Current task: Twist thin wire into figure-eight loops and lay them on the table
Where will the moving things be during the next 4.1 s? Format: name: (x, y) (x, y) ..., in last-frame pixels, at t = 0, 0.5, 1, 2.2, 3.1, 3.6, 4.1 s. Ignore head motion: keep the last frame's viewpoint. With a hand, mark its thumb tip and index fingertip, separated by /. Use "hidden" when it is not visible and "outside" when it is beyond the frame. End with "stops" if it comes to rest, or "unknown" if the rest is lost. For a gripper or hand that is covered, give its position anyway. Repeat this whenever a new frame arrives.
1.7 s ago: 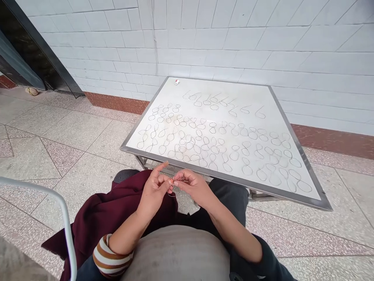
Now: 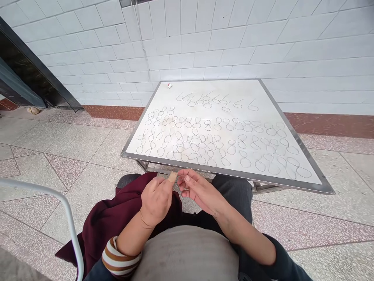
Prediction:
left hand: (169, 186)/(172, 175) (169, 184)/(173, 173) (167, 177)/(165, 163) (177, 183)/(170, 167) stops
right hand: (183, 177)/(178, 176) (185, 170)/(181, 171) (185, 170)/(180, 171) (180, 181)/(178, 172) stops

